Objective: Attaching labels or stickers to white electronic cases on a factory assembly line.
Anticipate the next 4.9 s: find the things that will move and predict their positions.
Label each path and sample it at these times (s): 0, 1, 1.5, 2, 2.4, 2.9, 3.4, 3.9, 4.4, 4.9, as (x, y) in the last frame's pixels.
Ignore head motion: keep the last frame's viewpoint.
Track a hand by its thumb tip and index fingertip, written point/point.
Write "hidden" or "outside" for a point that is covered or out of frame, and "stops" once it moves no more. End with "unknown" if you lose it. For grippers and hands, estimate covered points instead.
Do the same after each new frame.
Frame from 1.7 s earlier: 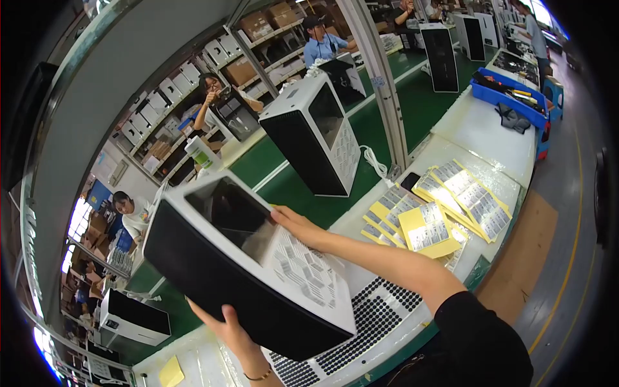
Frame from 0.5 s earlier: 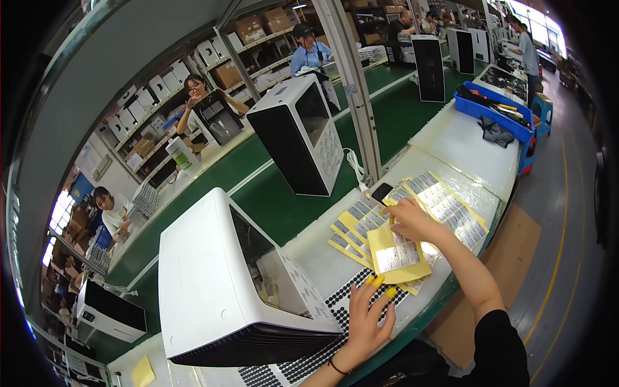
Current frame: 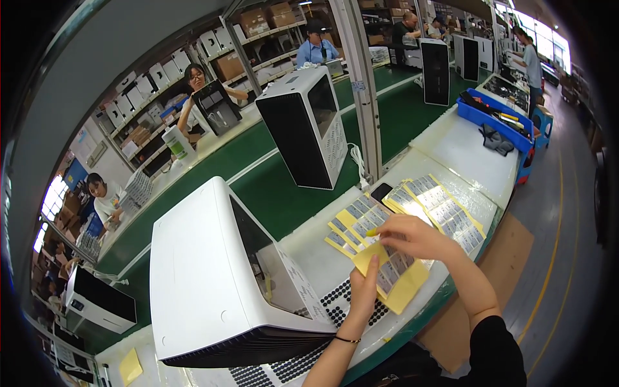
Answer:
white and black electronic case: (230, 281) (230, 281) (230, 281) (248, 290) (269, 332) (257, 337) (253, 340) (251, 341) (243, 345) (240, 348)
yellow backing sheet with silver labels: (391, 273) (387, 256) (377, 276) stops
silver product label: hidden (438, 240) (433, 258) (222, 244) (249, 349) (258, 366) (259, 364) (254, 366) (254, 365) (250, 363)
left hand: (378, 258)/(379, 253) (378, 250)/(374, 244) outside (179, 364)/(151, 297) outside outside outside outside outside outside
right hand: (386, 243)/(381, 235) (448, 234)/(451, 230) (434, 241)/(429, 215) (181, 261)/(153, 211) (196, 368)/(136, 319) (200, 385)/(152, 328) (201, 381)/(154, 329) (200, 378)/(152, 344) (200, 372)/(156, 349) (188, 364)/(149, 337)

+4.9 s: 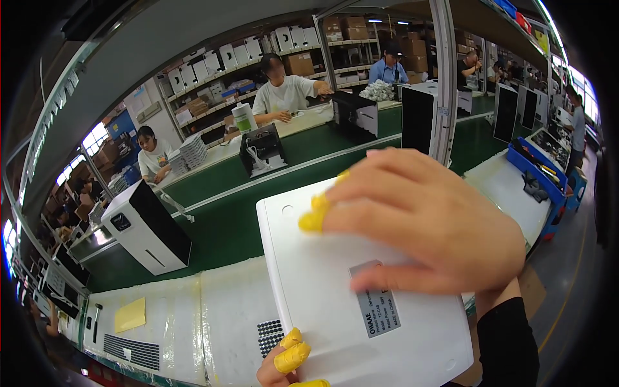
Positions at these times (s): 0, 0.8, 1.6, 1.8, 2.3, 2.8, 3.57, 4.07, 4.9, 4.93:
white and black electronic case: (363, 285) (340, 237) (309, 251) stops
silver product label: (375, 299) (323, 192) (292, 206) stops
small black round foot pad: hidden hidden hidden hidden hidden (360, 230) (356, 250) hidden hidden hidden
small black round foot pad: hidden hidden hidden hidden hidden hidden (237, 283) (238, 281) (259, 272) (259, 272)
left hand: outside/(322, 379) (285, 262)/(256, 207) (302, 345)/(299, 330) (298, 342)/(295, 326) (298, 337)/(294, 322) (264, 326)/(245, 314) (231, 286)/(191, 262) (232, 284)/(200, 248) (253, 272)/(236, 249) (254, 273)/(238, 251)
right hand: (360, 274)/(334, 231) (412, 276)/(411, 267) (388, 307)/(384, 303) (386, 306)/(384, 302) (381, 302)/(381, 298) (374, 232)/(378, 209) (363, 258)/(381, 249) (356, 265)/(383, 260) (378, 258)/(399, 245) (378, 258)/(399, 246)

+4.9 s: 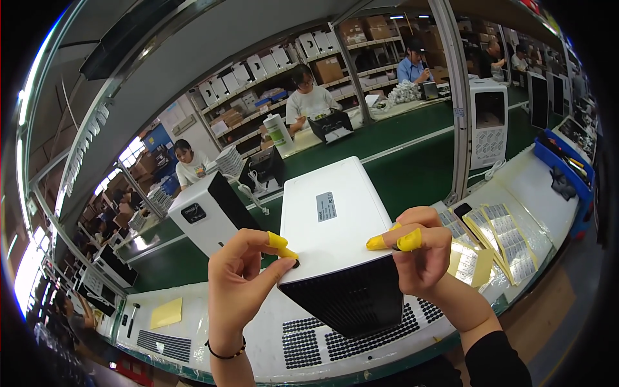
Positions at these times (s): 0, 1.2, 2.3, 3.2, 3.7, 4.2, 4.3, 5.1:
white and black electronic case: (340, 247) (340, 247) (340, 247) (340, 247) (343, 242) (352, 246) (362, 237) (340, 166)
silver product label: (326, 206) (326, 206) (326, 206) (326, 206) (326, 206) (335, 214) (337, 187) (321, 136)
small black round foot pad: hidden (368, 251) (368, 251) (368, 251) (368, 251) (391, 255) (397, 204) (348, 138)
small black round foot pad: (296, 262) hidden (292, 273) (292, 273) (292, 273) (308, 280) (322, 237) (315, 160)
small black round foot pad: hidden (340, 171) hidden hidden (342, 163) (346, 169) (342, 157) (325, 114)
small black round foot pad: hidden hidden (294, 186) (297, 185) (299, 185) (301, 189) (303, 177) (299, 133)
left hand: (292, 263)/(279, 245) (294, 298)/(290, 292) (292, 189)/(285, 160) (293, 187)/(294, 168) (289, 188)/(294, 178) (325, 264)/(322, 252) (327, 269)/(324, 259) (323, 172)/(321, 165)
right hand: (391, 250)/(407, 240) (346, 170)/(350, 164) (341, 171)/(336, 153) (337, 169)/(337, 152) (392, 214)/(396, 182) (368, 289)/(390, 209) (379, 232)/(390, 173) (344, 145)/(352, 122)

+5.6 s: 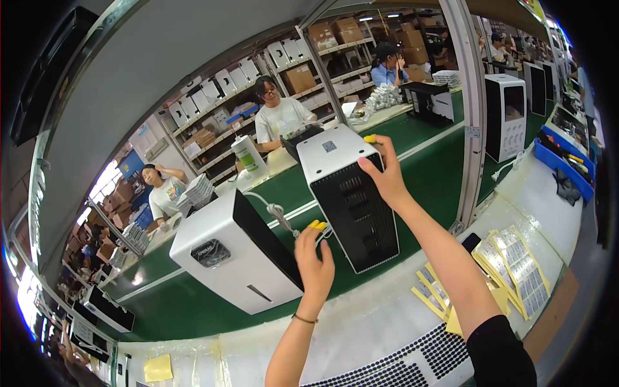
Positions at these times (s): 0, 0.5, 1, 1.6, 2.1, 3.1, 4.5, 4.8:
white and black electronic case: (350, 198) (465, 233) stops
white and black electronic case: (237, 252) (242, 247) (244, 243) (312, 305) (295, 310) (298, 342) stops
yellow backing sheet with silver labels: (459, 317) (459, 317) (459, 317) (459, 317) (459, 317) (473, 315) (467, 325) (465, 317)
silver product label: (329, 146) (353, 135) stops
left hand: (321, 242)/(315, 228) (181, 239)/(180, 250) (185, 251)/(179, 246) (249, 309)/(245, 283) (294, 374)/(219, 329) outside (452, 312)/(452, 303) (448, 312)/(448, 303)
right hand: (363, 161)/(373, 139) (372, 193)/(388, 164) (347, 229)/(340, 246) (363, 277)/(343, 289) (350, 275)/(337, 265) (459, 297)/(463, 266) (457, 295)/(461, 292) (455, 295)/(459, 291)

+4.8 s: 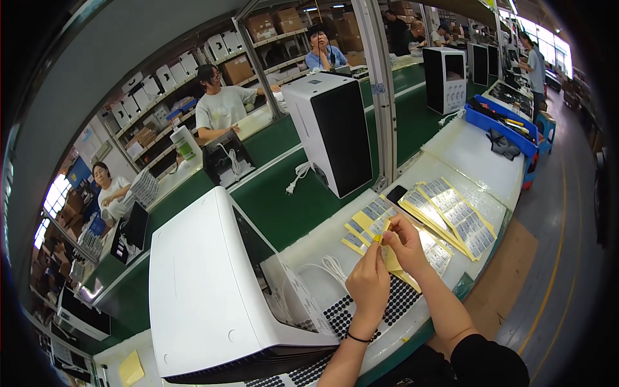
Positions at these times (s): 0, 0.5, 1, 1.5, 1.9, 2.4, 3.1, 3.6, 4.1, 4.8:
white and black electronic case: (230, 290) (230, 290) (230, 290) (230, 290) (237, 290) (257, 320) (265, 343) (262, 342) (255, 346) (243, 345)
yellow backing sheet with silver labels: (395, 252) (391, 248) (406, 256) (401, 266) (380, 275) stops
silver product label: hidden hidden (416, 224) (426, 226) (264, 244) (191, 323) outside outside outside (211, 385)
left hand: (379, 251)/(377, 243) (376, 250)/(377, 247) (385, 251)/(382, 247) (399, 311)/(398, 296) (171, 350)/(133, 313) outside/(167, 379) outside outside outside outside
right hand: (382, 235)/(386, 232) (391, 232)/(397, 218) (422, 230)/(423, 207) (412, 237)/(437, 203) (266, 233)/(244, 130) (180, 318)/(140, 248) outside outside/(144, 381) outside/(140, 373) (217, 292)/(188, 201)

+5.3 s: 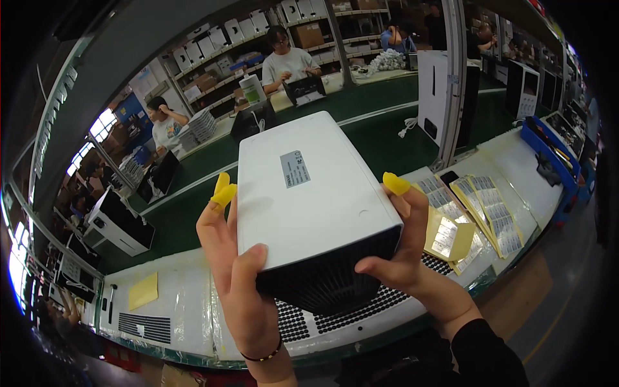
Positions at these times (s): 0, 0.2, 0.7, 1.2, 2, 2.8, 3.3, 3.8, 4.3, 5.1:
silver product label: (295, 168) (283, 161) (295, 158) stops
small black round foot pad: hidden hidden hidden hidden hidden (363, 179) hidden hidden hidden (351, 199)
left hand: (251, 269)/(211, 203) (255, 249)/(217, 189) (260, 273)/(224, 253) (314, 318)/(314, 311) (312, 313)/(313, 307) (298, 310)/(294, 309) (266, 305)/(257, 302) (263, 231)/(253, 222) (261, 242)/(260, 237) (252, 260)/(248, 264)
right hand: (337, 293)/(384, 188) (343, 269)/(384, 168) (401, 229)/(410, 195) (403, 281)/(394, 273) (395, 277)/(391, 272) (379, 184)/(380, 165) (376, 198)/(375, 195) (372, 212)/(379, 206) (370, 211)/(376, 204) (304, 119)/(308, 112)

